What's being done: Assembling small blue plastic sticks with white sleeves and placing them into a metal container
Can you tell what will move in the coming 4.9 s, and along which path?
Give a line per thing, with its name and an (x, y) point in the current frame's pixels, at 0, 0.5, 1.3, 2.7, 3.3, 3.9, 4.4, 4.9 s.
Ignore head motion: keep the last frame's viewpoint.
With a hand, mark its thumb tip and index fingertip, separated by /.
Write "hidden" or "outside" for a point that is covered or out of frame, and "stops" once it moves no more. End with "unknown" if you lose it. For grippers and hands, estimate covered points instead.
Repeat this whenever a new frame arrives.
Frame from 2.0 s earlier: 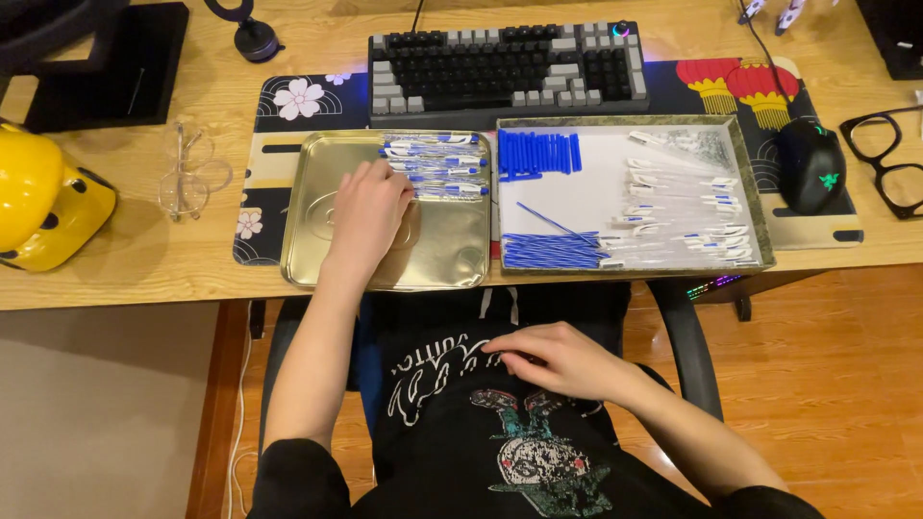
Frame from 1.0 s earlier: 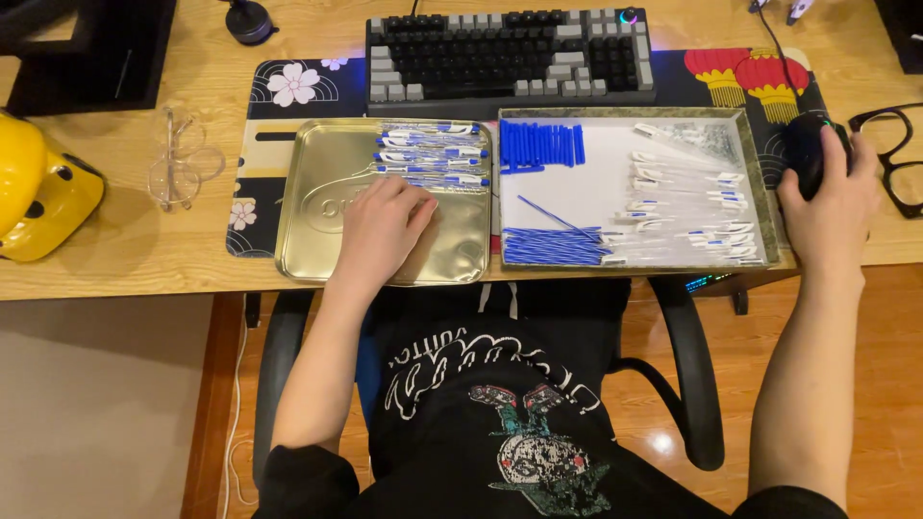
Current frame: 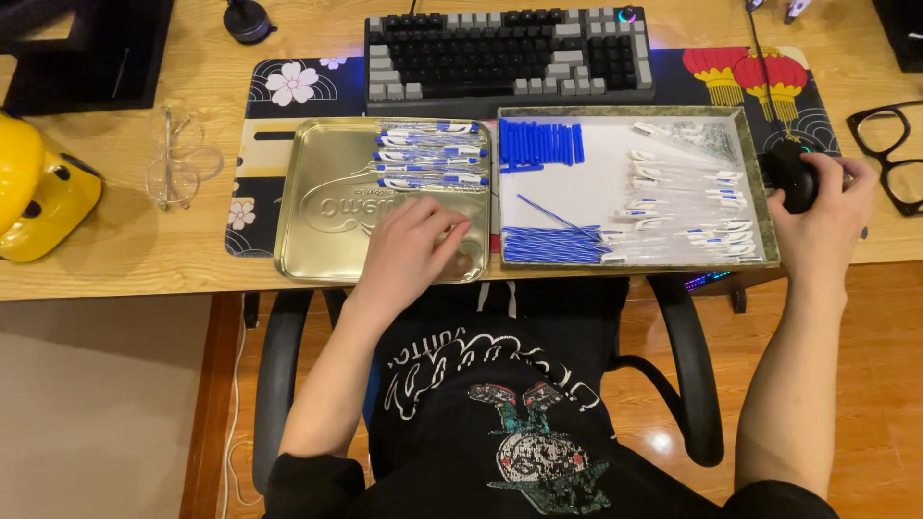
black computer mouse: (790, 173) (782, 174) (791, 172) (799, 201) stops
clear pen barrel with white clip: hidden hidden hidden (675, 210) (570, 236) (475, 284) (482, 286) (484, 283)
left hand: (465, 230)/(463, 225) (468, 236)/(465, 232) (468, 244)/(466, 238) (506, 272)/(512, 267) (534, 266)/(534, 234) (478, 279)/(488, 270) (487, 281)/(493, 275) (490, 277)/(497, 272)
right hand: (785, 194)/(806, 158) (778, 195)/(795, 155) (793, 186)/(822, 151) (658, 207)/(656, 210) (614, 227)/(610, 211) (705, 141)/(712, 153) (713, 143)/(718, 144) (709, 142)/(708, 138)

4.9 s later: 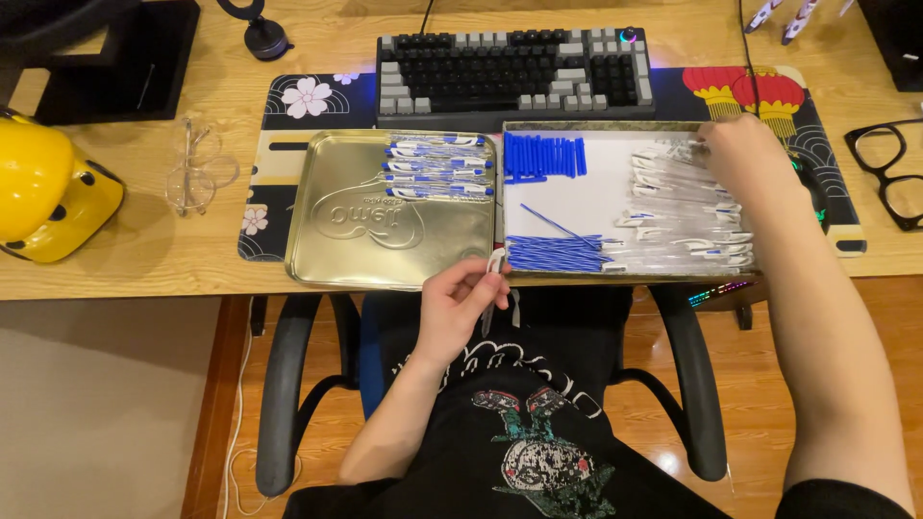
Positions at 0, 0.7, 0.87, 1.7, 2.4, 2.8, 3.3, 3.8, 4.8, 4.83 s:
clear pen barrel with white clip: (492, 283) (507, 290) (510, 290) (515, 289) (495, 281) (477, 283) (475, 285) (484, 288) (493, 291) (493, 290)
thin blue ink refill: hidden hidden hidden hidden (561, 233) (555, 220) (566, 226) (524, 268) hidden hidden
left hand: (498, 276)/(505, 271) (522, 287)/(531, 266) (526, 290)/(537, 271) (526, 293)/(538, 272) (506, 282)/(521, 256) (504, 272)/(506, 262) (503, 272)/(503, 266) (515, 280)/(511, 267) (520, 285)/(521, 274) (521, 285)/(522, 274)
right hand: (712, 152)/(711, 149) (540, 279)/(533, 272) (543, 280)/(539, 274) (538, 241)/(544, 224) (545, 216)/(537, 202) (567, 205)/(578, 192) (571, 216)/(587, 205) (534, 265)/(536, 248) (589, 167)/(594, 166) (591, 165)/(595, 163)

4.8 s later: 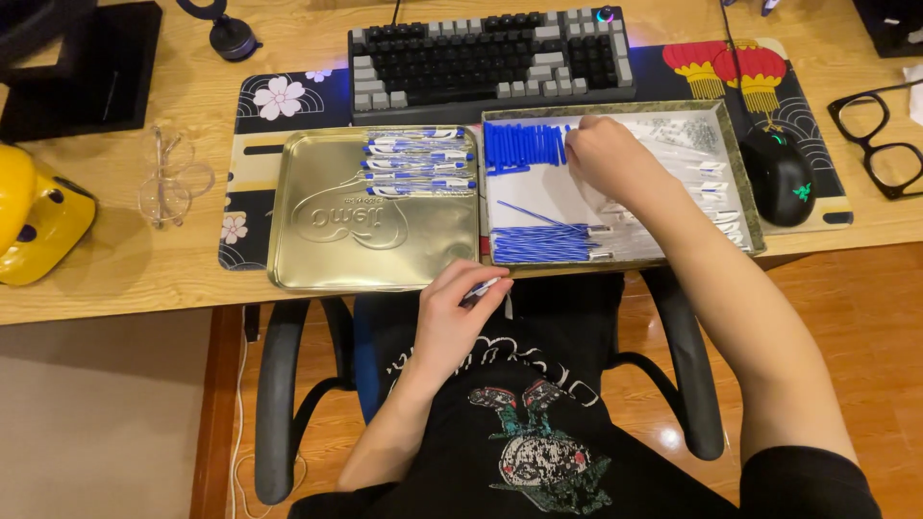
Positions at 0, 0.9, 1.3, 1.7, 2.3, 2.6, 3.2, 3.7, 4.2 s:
clear pen barrel with white clip: (479, 291) (478, 294) (489, 297) (494, 315) (479, 313) (472, 315) (474, 315) (475, 314) (484, 319)
short blue plastic stick: (570, 141) (560, 232) (536, 293) (554, 306) (550, 299) (536, 301) (529, 302) (528, 302) (534, 314)
left hand: (507, 284)/(507, 273) (506, 287)/(508, 276) (517, 298)/(521, 279) (535, 312)/(537, 303) (528, 308)/(528, 300) (522, 311)/(523, 294) (521, 311)/(524, 292) (522, 311)/(524, 295) (532, 322)/(537, 302)
right hand: (574, 154)/(578, 152) (563, 248)/(546, 217) (540, 294)/(527, 285) (547, 316)/(546, 306) (559, 309)/(547, 289) (567, 306)/(552, 287) (559, 306)/(545, 292) (552, 309)/(540, 294) (557, 316)/(549, 310)

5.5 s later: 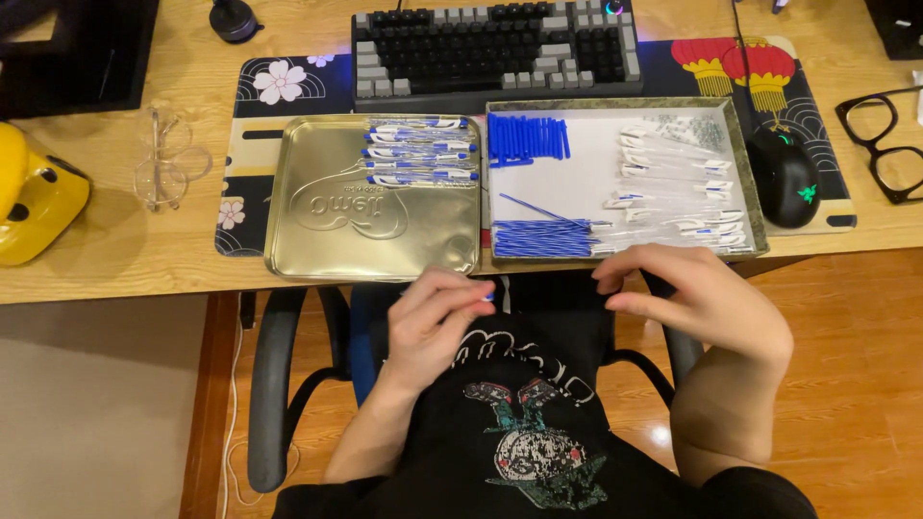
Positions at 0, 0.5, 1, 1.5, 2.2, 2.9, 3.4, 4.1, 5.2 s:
clear pen barrel with white clip: (464, 303) (330, 290) (417, 210) (429, 217) (422, 184) stops
short blue plastic stick: (487, 297) (475, 246) (465, 205) (471, 213) (475, 185) hidden hidden hidden hidden
clear pen barrel with white clip: hidden hidden hidden hidden hidden (646, 173) (547, 203) (436, 268) (487, 286)
left hand: (486, 298)/(487, 289) (339, 288)/(350, 275) (463, 230)/(446, 166) (449, 240)/(454, 213) (433, 191)/(444, 188) (570, 226)/(572, 186) (501, 242)/(510, 202) (430, 274)/(448, 260) (505, 290)/(513, 268)
right hand: (612, 307)/(600, 280) (650, 313)/(633, 288) (642, 321)/(622, 292) (679, 291)/(660, 271) (667, 208)/(665, 177) (654, 171)/(661, 159) (665, 123)/(668, 113) (690, 118)/(700, 126) (589, 203)/(591, 193)

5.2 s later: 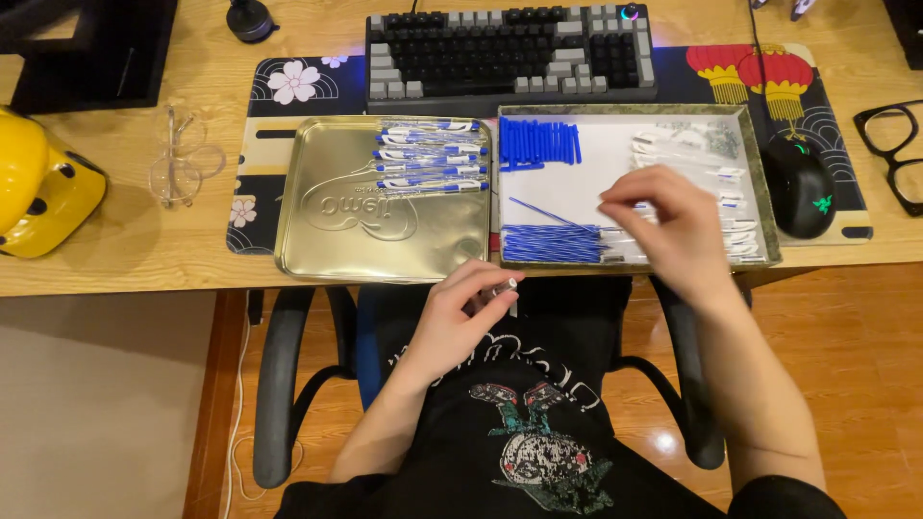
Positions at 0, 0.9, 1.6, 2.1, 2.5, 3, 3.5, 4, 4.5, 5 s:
clear pen barrel with white clip: (495, 290) (497, 290) (489, 286) (468, 280) (461, 280) (452, 288) (466, 287) (470, 282) (475, 277) (480, 285)
thin blue ink refill: (549, 215) (549, 215) (545, 204) (516, 259) (521, 250) (535, 231) (540, 246) (506, 264) hidden hidden
short blue plastic stick: hidden hidden hidden hidden hidden hidden (571, 144) (571, 144) (576, 141) (583, 171)
left hand: (512, 294)/(521, 272) (514, 292)/(515, 271) (511, 289)/(508, 272) (492, 276)/(492, 263) (484, 273)/(486, 263) (476, 270)/(486, 255) (492, 281)/(497, 271) (497, 282)/(488, 271) (500, 280)/(495, 268) (504, 287)/(503, 275)
right hand: (599, 209)/(602, 199) (516, 286)/(515, 276) (545, 215)/(559, 209) (525, 261)/(521, 254) (546, 243)/(538, 240) (539, 258)/(533, 247) (520, 263)/(519, 257) (505, 273)/(500, 235) (588, 163)/(581, 151) (603, 171)/(598, 166)

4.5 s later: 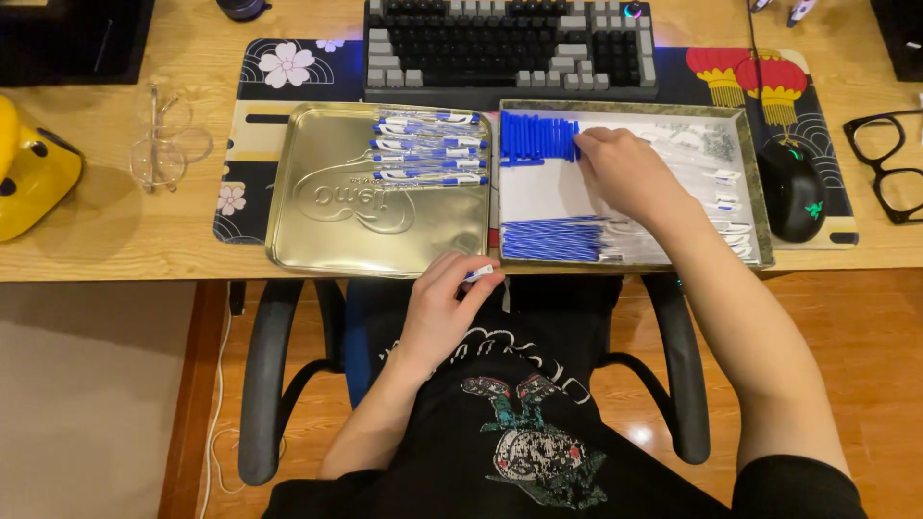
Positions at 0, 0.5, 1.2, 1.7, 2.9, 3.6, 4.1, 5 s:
clear pen barrel with white clip: (476, 274) (481, 282) (488, 288) (487, 289) (483, 284) (459, 312) (429, 286) (424, 207)
short blue plastic stick: (577, 140) (582, 170) (544, 247) (528, 265) (491, 275) (426, 264) (376, 257) hidden
left hand: (501, 278)/(497, 266) (506, 285)/(505, 273) (510, 281)/(519, 271) (506, 284)/(514, 267) (496, 283)/(505, 277) (450, 266)/(466, 303) (394, 245)/(403, 269) (401, 216)/(409, 210)
right hand: (587, 163)/(580, 150) (602, 171)/(597, 166) (530, 258)/(526, 239) (511, 274)/(512, 264) (567, 296)/(542, 282) (558, 365)/(528, 361) (549, 376)/(519, 369) (535, 373)/(510, 360)

